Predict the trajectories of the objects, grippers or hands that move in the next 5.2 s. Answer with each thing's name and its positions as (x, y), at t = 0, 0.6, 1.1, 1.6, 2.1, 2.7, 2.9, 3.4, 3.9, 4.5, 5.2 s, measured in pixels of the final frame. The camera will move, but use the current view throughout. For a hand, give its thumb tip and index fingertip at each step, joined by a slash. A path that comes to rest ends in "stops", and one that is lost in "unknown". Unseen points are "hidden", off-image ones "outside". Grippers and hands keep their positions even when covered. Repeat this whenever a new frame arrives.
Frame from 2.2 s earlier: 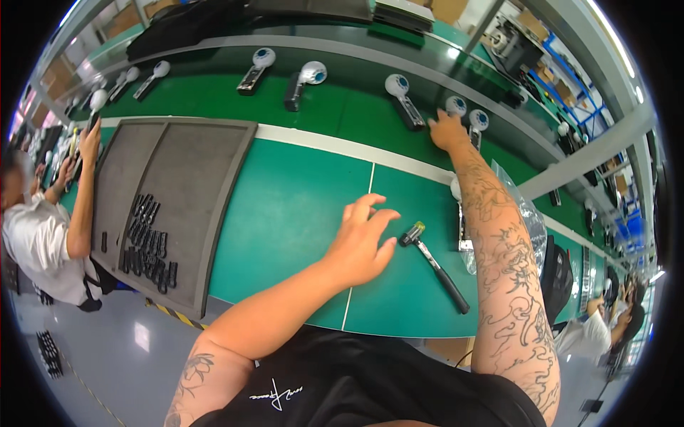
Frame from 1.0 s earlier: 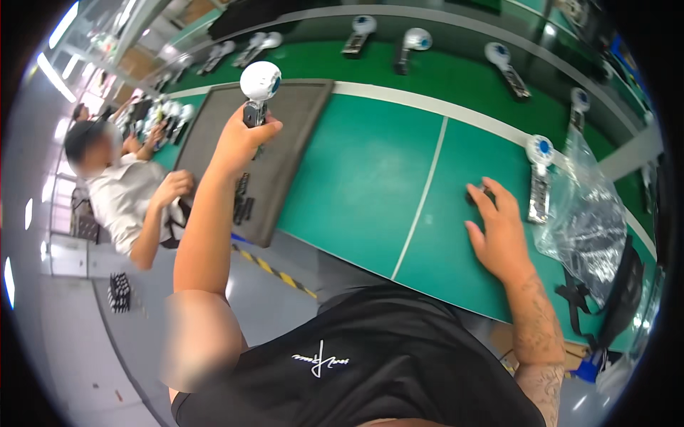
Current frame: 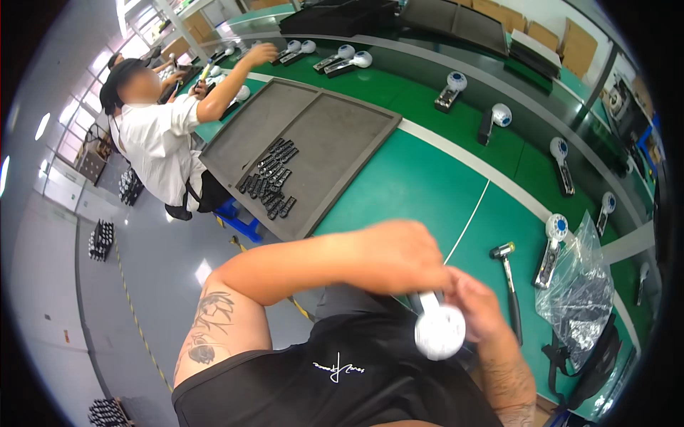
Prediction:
small mallet with yellow tip and black grip: (511, 290) (511, 290) (511, 290) (511, 290) (514, 277) (502, 307) (481, 267) (498, 286) stops
handheld fan with white head: (433, 312) (429, 201) (466, 227) (466, 221) (447, 217) (464, 222) (468, 226) (453, 222) (451, 212) (446, 202) (461, 102)
handheld fan with white head: (349, 63) (349, 63) (349, 63) (349, 63) (349, 63) (349, 63) (349, 63) (349, 63) (349, 63) (349, 63) (448, 97)
small black plastic cover: hidden (463, 277) (447, 256) (443, 246) hidden hidden hidden hidden hidden hidden hidden
left hand: (418, 281)/(428, 275) (422, 264)/(430, 223) (437, 278)/(445, 226) (440, 272)/(450, 228) (430, 263)/(441, 228) (440, 271)/(451, 230) (439, 276)/(450, 236) (428, 251)/(445, 232) (427, 241)/(442, 221) (428, 238)/(438, 213) (443, 91)/(430, 85)
right hand: (453, 285)/(436, 271) (467, 283)/(475, 256) (442, 268)/(453, 247) (448, 270)/(461, 244) (502, 292)/(512, 266) (475, 290)/(482, 268) (480, 294)/(488, 274) (490, 282)/(494, 268) (491, 276)/(495, 262) unknown

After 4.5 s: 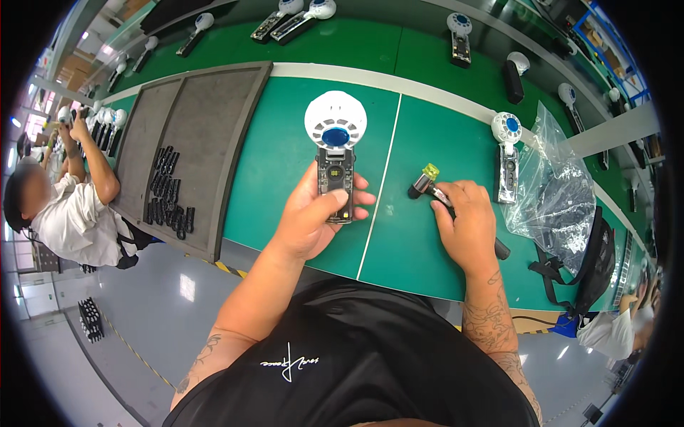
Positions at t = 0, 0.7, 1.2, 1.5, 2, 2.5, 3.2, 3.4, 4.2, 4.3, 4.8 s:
handheld fan with white head: (336, 157) (329, 15) stops
handheld fan with white head: (305, 18) (331, 13) (230, 12) (170, 147) (189, 185) (351, 366) (368, 358) (313, 187) (382, 189) stops
small black plastic cover: hidden hidden hidden hidden hidden hidden (394, 252) (408, 236) (381, 210) (386, 212) (372, 205)
left hand: (342, 195)/(346, 158) (319, 13)/(302, 12) (228, 39)/(224, 43) (172, 178)/(164, 167) (185, 214)/(178, 199) (333, 265)/(347, 261) (369, 280)/(375, 268) (342, 230)/(343, 205) (378, 237)/(363, 173) (378, 235)/(365, 173) (370, 236)/(369, 180)

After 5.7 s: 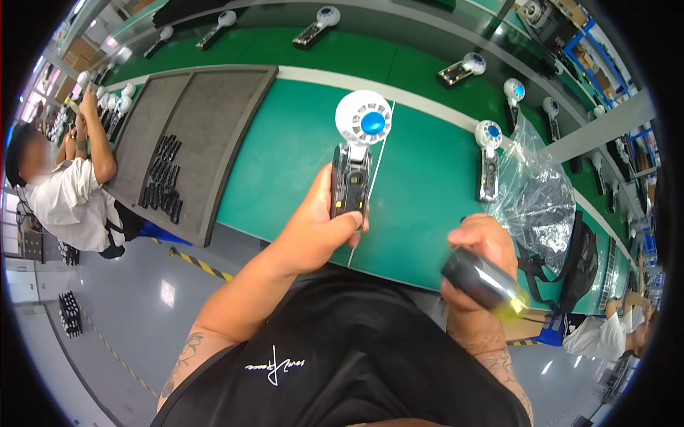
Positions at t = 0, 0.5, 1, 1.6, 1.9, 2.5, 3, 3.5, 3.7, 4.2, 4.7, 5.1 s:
small mallet with yellow tip and black grip: (483, 272) (421, 236) (394, 226) (393, 210) (424, 221) (420, 215) (423, 211) (432, 215) (437, 217) (442, 212) (401, 224) (401, 224)
handheld fan with white head: (356, 153) (346, 162) (338, 162) (348, 174) (317, 172) (320, 151) (328, 140) (360, 33) (360, 37) (389, 40) stops
handheld fan with white head: (488, 159) (488, 159) (488, 159) (488, 159) (488, 159) (488, 159) (488, 159) (488, 159) (488, 159) (488, 159) (487, 153) (282, 90)
left hand: (355, 224)/(361, 177) (346, 218)/(351, 173) (343, 227)/(344, 166) (346, 209)/(355, 182) (318, 186)/(334, 177) (318, 184)/(334, 163) (318, 172)/(327, 160) (346, 53)/(341, 32) (352, 66)/(352, 45) (370, 98)/(377, 84) (425, 234)/(439, 210) (306, 132)/(301, 107)
right hand: (429, 231)/(425, 207) (405, 227)/(396, 202) (406, 239)/(392, 213) (402, 220)/(391, 190) (422, 229)/(417, 210) (413, 220)/(413, 205) (410, 220)/(410, 205) (404, 220)/(405, 208) (404, 220)/(406, 208) (406, 223)/(407, 210) (482, 184)/(494, 163) (382, 211)/(381, 167)

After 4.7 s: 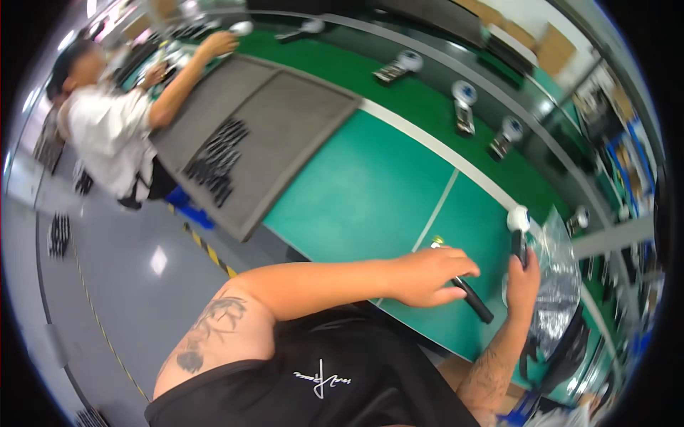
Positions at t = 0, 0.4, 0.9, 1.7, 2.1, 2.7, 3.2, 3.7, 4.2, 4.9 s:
small mallet with yellow tip and black grip: (462, 283) (462, 283) (443, 263) (436, 262) (425, 258) (425, 258) (415, 241) (416, 241) (417, 245) (419, 250)
handheld fan with white head: (519, 235) (378, 129) (315, 53) (321, 61) (323, 66) (317, 69) (327, 73) (316, 73) (307, 72) (431, 131)
left hand: (455, 292)/(472, 275) (390, 175)/(388, 150) (319, 83)/(321, 61) (302, 96)/(320, 73) (304, 97)/(325, 81) (304, 98)/(321, 83) (312, 103)/(322, 83) (313, 100)/(316, 83) (307, 99)/(308, 83) (397, 179)/(403, 139)
right hand: (508, 260)/(522, 244) (428, 263)/(442, 226) (446, 262)/(451, 250) (448, 261)/(452, 245) (566, 208)/(587, 195) (453, 239)/(449, 223) (428, 237)/(426, 223) (429, 233)/(427, 220) unknown

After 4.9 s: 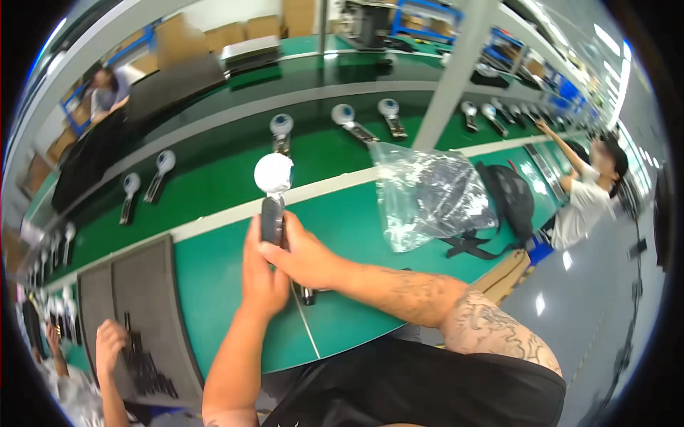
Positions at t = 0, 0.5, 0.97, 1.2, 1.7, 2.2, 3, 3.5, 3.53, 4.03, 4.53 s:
handheld fan with white head: (274, 200) (455, 251) (509, 110) (520, 118) (520, 118) hidden hidden hidden hidden hidden hidden
handheld fan with white head: (281, 135) (281, 135) (281, 135) (281, 135) (281, 135) (281, 135) (330, 115) (231, 189) (215, 195) (127, 266) (361, 311)
left hand: (284, 255)/(258, 218) (264, 261)/(266, 239) (257, 252)/(260, 243) (255, 250)/(257, 242) (258, 255)/(260, 245) (266, 247)/(266, 237) (183, 207)/(170, 186) (233, 245)/(231, 214) (220, 253)/(215, 223) (120, 307)/(118, 302) (307, 330)/(303, 329)
right hand: (271, 246)/(268, 214) (476, 272)/(463, 245) (508, 137)/(513, 129) (473, 159)/(478, 148) (451, 267)/(442, 257) (342, 283)/(326, 253) (336, 129)/(333, 117) (298, 278)/(268, 243) (313, 282)/(282, 255) (371, 304)/(357, 297) (328, 310)/(308, 305)

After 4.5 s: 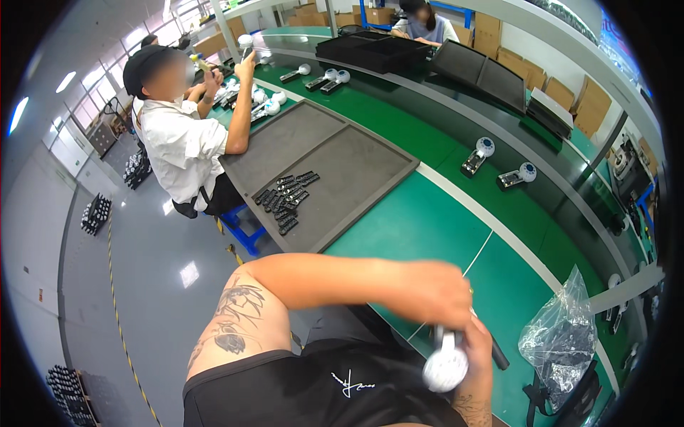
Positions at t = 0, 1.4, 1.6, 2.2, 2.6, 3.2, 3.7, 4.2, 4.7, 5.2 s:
small mallet with yellow tip and black grip: (486, 339) (486, 339) (486, 339) (544, 353) (526, 367) (503, 315) (493, 317) (501, 318) (545, 340) (545, 340)
handheld fan with white head: (447, 350) (492, 295) (483, 284) (471, 272) (474, 276) (467, 280) (475, 275) (484, 271) (538, 295) (597, 363)
left hand: (448, 313)/(449, 309) (450, 330)/(472, 288) (450, 324)/(466, 289) (446, 313)/(461, 281) (448, 320)/(464, 286) (449, 303)/(458, 284) (454, 299)/(467, 281) (462, 297)/(478, 273) (509, 320)/(525, 295) (443, 332)/(459, 323)
right hand: (462, 319)/(456, 303) (460, 326)/(473, 310) (464, 328)/(481, 308) (513, 350)/(523, 339) (498, 361)/(512, 353) (488, 327)/(493, 308) (485, 323)/(489, 308) (492, 321)/(497, 307) (491, 328)/(533, 303) (584, 388)/(592, 379)

